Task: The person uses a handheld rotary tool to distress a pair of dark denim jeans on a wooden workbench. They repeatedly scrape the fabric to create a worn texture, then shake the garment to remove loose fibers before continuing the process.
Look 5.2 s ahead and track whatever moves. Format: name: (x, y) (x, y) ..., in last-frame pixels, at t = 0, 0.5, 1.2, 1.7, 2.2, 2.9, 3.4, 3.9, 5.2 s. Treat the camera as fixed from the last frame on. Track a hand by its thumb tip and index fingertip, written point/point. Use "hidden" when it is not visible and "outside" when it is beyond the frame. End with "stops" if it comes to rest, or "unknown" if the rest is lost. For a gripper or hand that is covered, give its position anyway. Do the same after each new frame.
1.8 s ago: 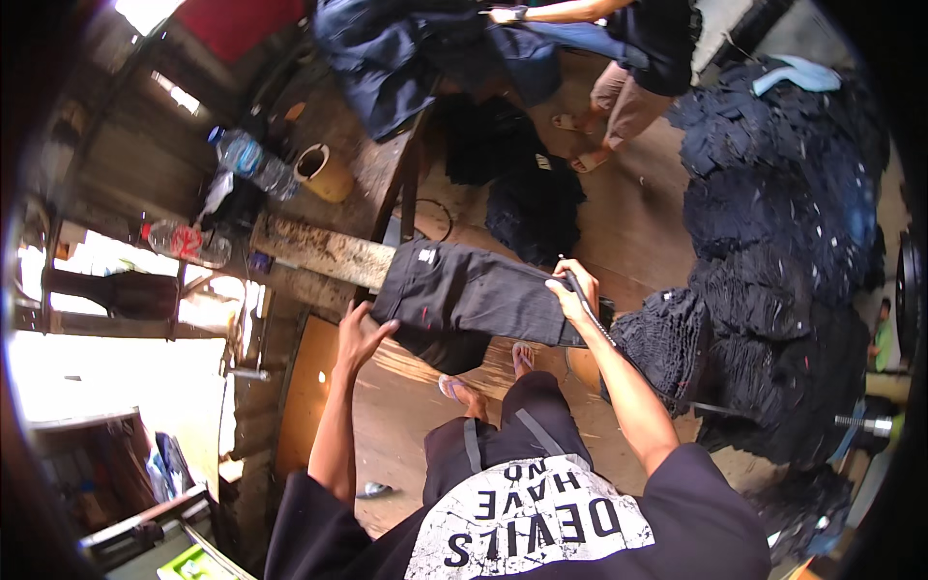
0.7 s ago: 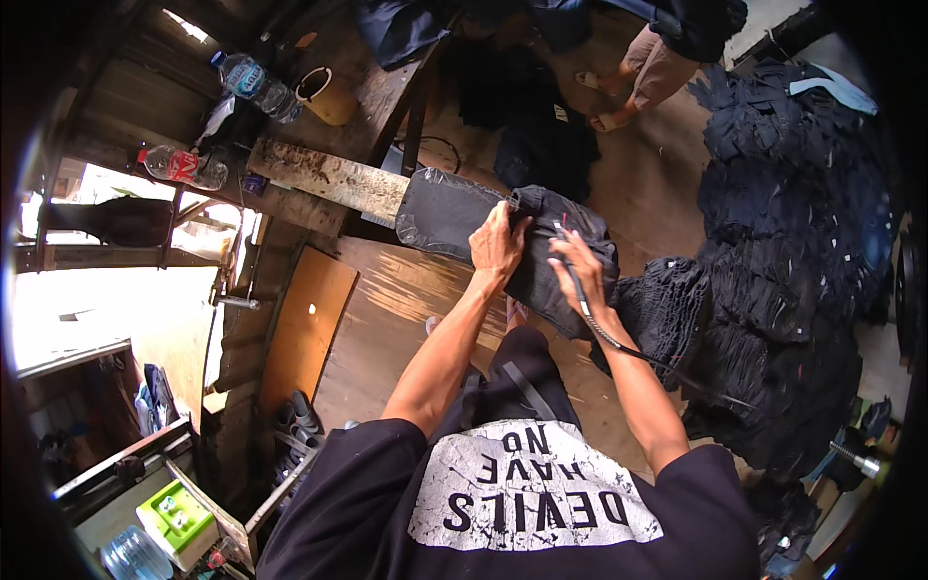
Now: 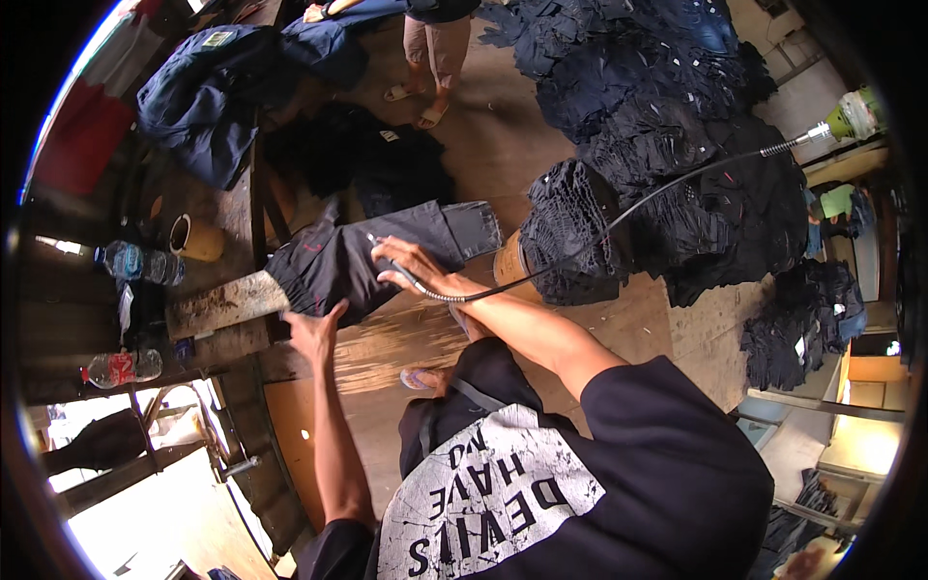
black rotary tool with flexible shaft: (399, 268) (418, 262) (394, 245) (385, 272) (386, 271) (390, 262) (377, 268) (381, 268) (400, 219)
dark denim short jeans: (355, 264) (353, 267) (333, 268) stops
left hand: (343, 302)/(288, 307) (313, 274)/(324, 277) (357, 292)/(339, 280) (369, 299)/(344, 267) (368, 299)/(344, 267) (368, 300)/(345, 269) (366, 299)/(341, 265) (367, 302)/(342, 266) (348, 291)/(314, 265)
right hand: (381, 274)/(377, 252) (384, 280)/(386, 242) (372, 254)/(363, 243) (371, 283)/(358, 279) (375, 280)/(360, 278) (382, 267)/(365, 264) (366, 272)/(347, 267) (373, 271)/(354, 269) (384, 218)/(374, 219)

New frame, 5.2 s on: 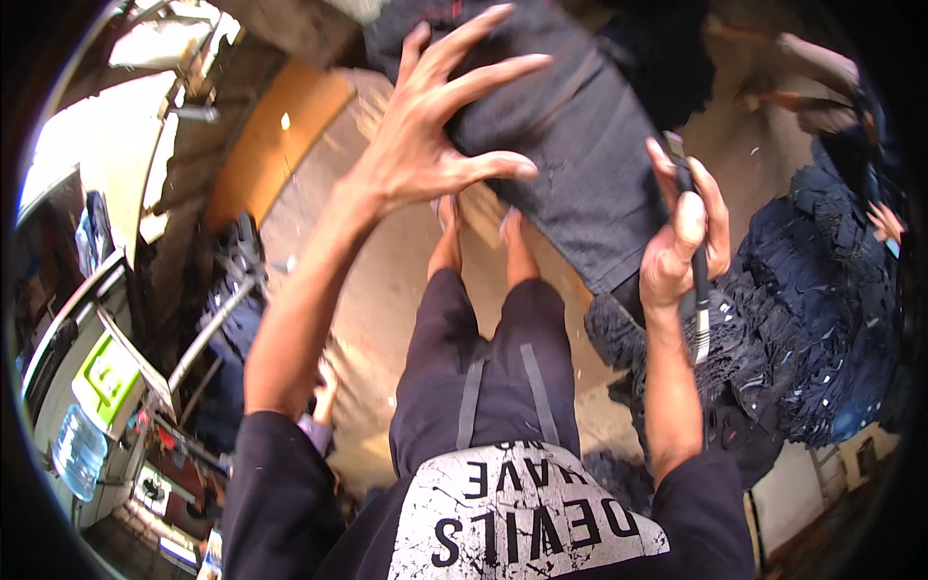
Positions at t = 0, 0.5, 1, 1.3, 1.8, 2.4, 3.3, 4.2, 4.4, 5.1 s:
black rotary tool with flexible shaft: (695, 239) (678, 231) (737, 429) (634, 411) (584, 467) (591, 459) (580, 405) (645, 438) (678, 397) (675, 376)
dark denim short jeans: (558, 145) (554, 135) (693, 370) (599, 331) (565, 371) (585, 355) (401, 173) (358, 120) stops
left hand: (528, 176)/(542, 74) outside/(479, 3) (677, 343)/(681, 317) (588, 316)/(590, 305) (607, 348)/(610, 340) (638, 361)/(643, 352) (388, 233)/(385, 217) (324, 274)/(328, 249) (410, 257)/(430, 238) (701, 279)/(718, 297)
right hand: (687, 200)/(679, 174) (675, 196)/(682, 196) (757, 400)/(761, 401) (634, 380)/(642, 380) (593, 434)/(600, 437) (595, 431)/(606, 432) (578, 363)/(584, 364) (662, 413)/(671, 420) (692, 368)/(700, 383) (669, 357)/(703, 362)

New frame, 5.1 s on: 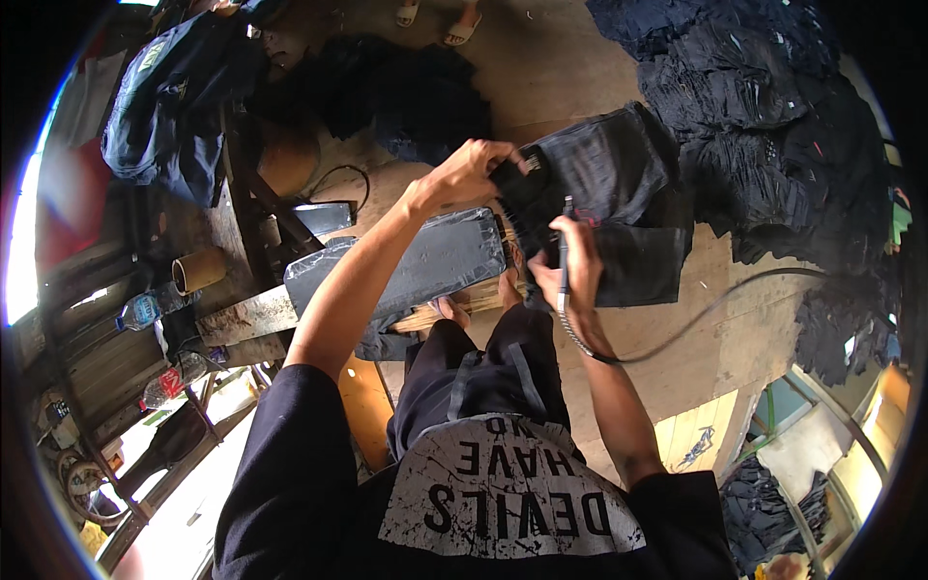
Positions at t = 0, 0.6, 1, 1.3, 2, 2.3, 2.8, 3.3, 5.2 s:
black rotary tool with flexible shaft: (564, 254) (376, 309) (416, 236) (422, 237) (384, 228) (404, 240) (377, 270) stops
dark denim short jeans: (597, 203) (354, 291) (358, 283) (361, 275) (327, 299) (341, 286) stops
left hand: (493, 193)/(522, 173) (295, 283)/(276, 248) (315, 273)/(330, 264) (347, 252)/(354, 246) (262, 294)/(246, 296) (347, 298)/(333, 289) (360, 299)/(337, 254) (357, 299)/(334, 254) unknown
right hand: (545, 251)/(556, 219) (354, 313)/(354, 292) (386, 234)/(390, 207) (391, 231)/(397, 207) (351, 232)/(356, 214) (376, 243)/(375, 228) (363, 278)/(349, 270) (366, 275)/(349, 267) (371, 268)/(351, 262)

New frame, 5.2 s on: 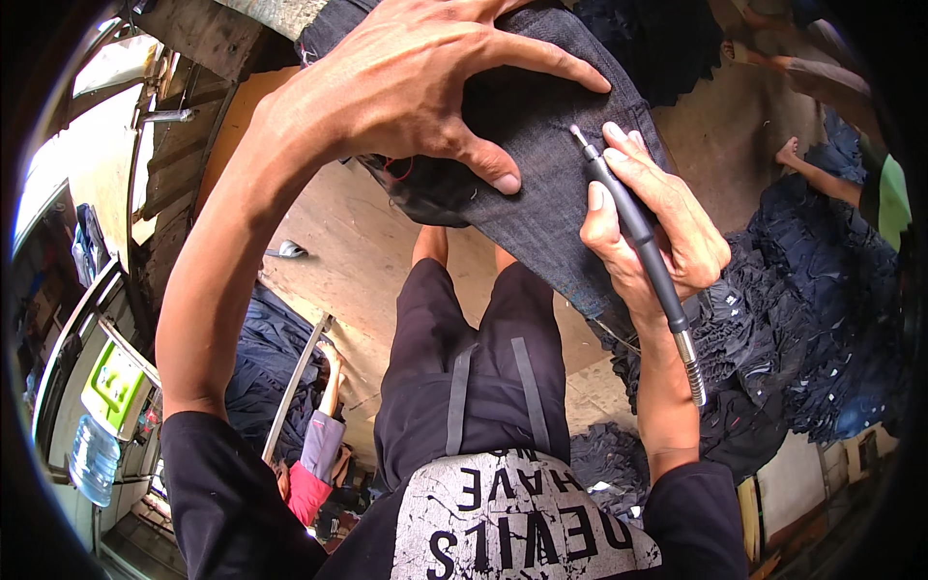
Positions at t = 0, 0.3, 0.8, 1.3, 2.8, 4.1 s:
black rotary tool with flexible shaft: (635, 228) (628, 217) (630, 231) (730, 324) (628, 242) (568, 212)
dark denim short jeans: (544, 159) (544, 159) (544, 159) (544, 159) (540, 134) (499, 102)
right hand: (607, 186)/(615, 147) (605, 181)/(610, 142) (607, 194)/(612, 155) (744, 269)/(733, 229) (568, 204)/(631, 187) (522, 173)/(521, 141)

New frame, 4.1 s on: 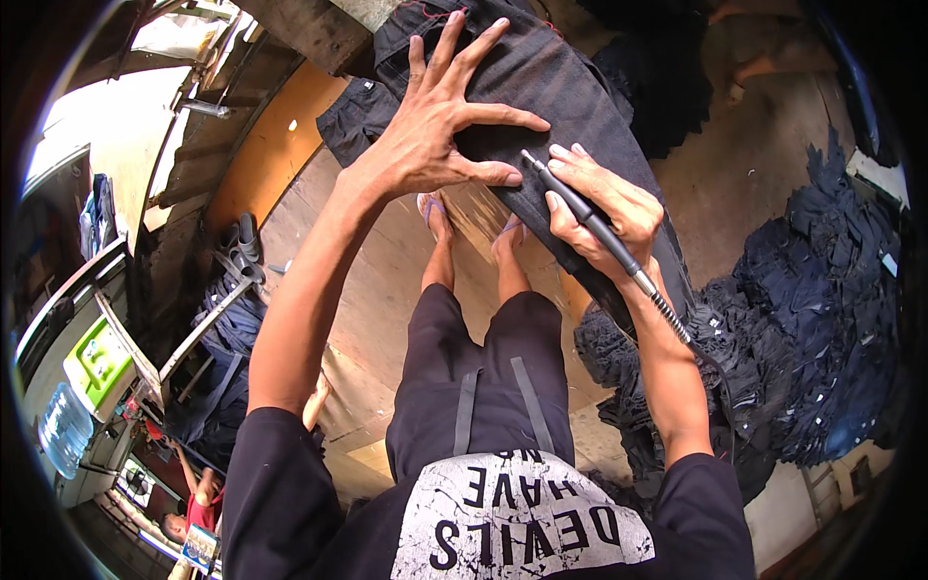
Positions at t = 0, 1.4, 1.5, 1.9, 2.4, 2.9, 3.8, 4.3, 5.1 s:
black rotary tool with flexible shaft: (587, 217) (609, 221) (609, 214) (585, 204) (592, 216) (591, 224) (686, 272) (689, 310) (576, 402)
dark denim short jeans: (548, 123) (548, 123) (548, 123) (548, 123) (548, 123) (548, 123) (536, 126) (576, 181) (442, 213)
left hand: (518, 185)/(540, 121) (514, 186)/(540, 120) (514, 186)/(541, 120) (514, 188)/(543, 120) (511, 183)/(541, 120) (517, 192)/(545, 125) (486, 14)/outside (557, 100)/(540, 82) (462, 239)/(455, 220)
right hand: (555, 189)/(558, 164) (587, 194)/(584, 164) (581, 189)/(579, 158) (566, 180)/(562, 146) (574, 191)/(569, 159) (576, 203)/(568, 170) (664, 222)/(679, 221) (699, 288)/(703, 284) (574, 360)/(581, 360)

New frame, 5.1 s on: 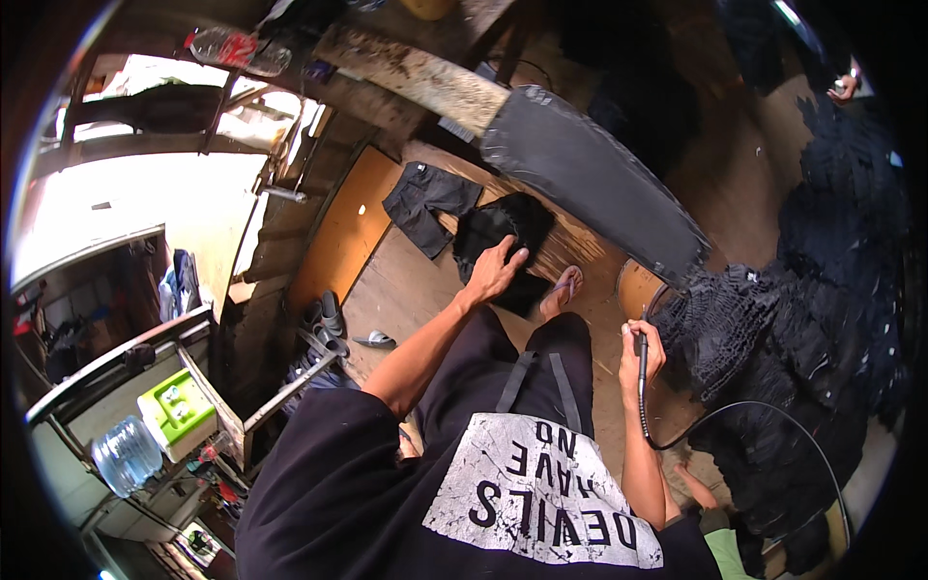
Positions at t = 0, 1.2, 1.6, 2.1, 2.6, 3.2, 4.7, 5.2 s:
black rotary tool with flexible shaft: (642, 365) (725, 403) (736, 375) (701, 354) (601, 217) (644, 202) (631, 193) (625, 191)
dark denim short jeans: (503, 246) (446, 211) (446, 211) (446, 211) (446, 211) (446, 211) hidden hidden
dark denim short jeans: hidden (749, 346) (761, 334) (756, 338) (650, 226) (570, 174) (574, 159) (574, 159)
left hand: (521, 255)/(513, 245) (443, 295)/(452, 276) (711, 297)/(731, 284) (721, 299)/(765, 282) (594, 142)/(643, 157) (535, 140)/(531, 137) (567, 194)/(596, 142) (569, 194)/(599, 139)
right hand: (631, 328)/(637, 325) (727, 364)/(743, 377) (732, 351)/(745, 357) (706, 322)/(724, 329) (594, 205)/(609, 200) (626, 181)/(656, 172) (607, 178)/(605, 161) (601, 181)/(597, 162)

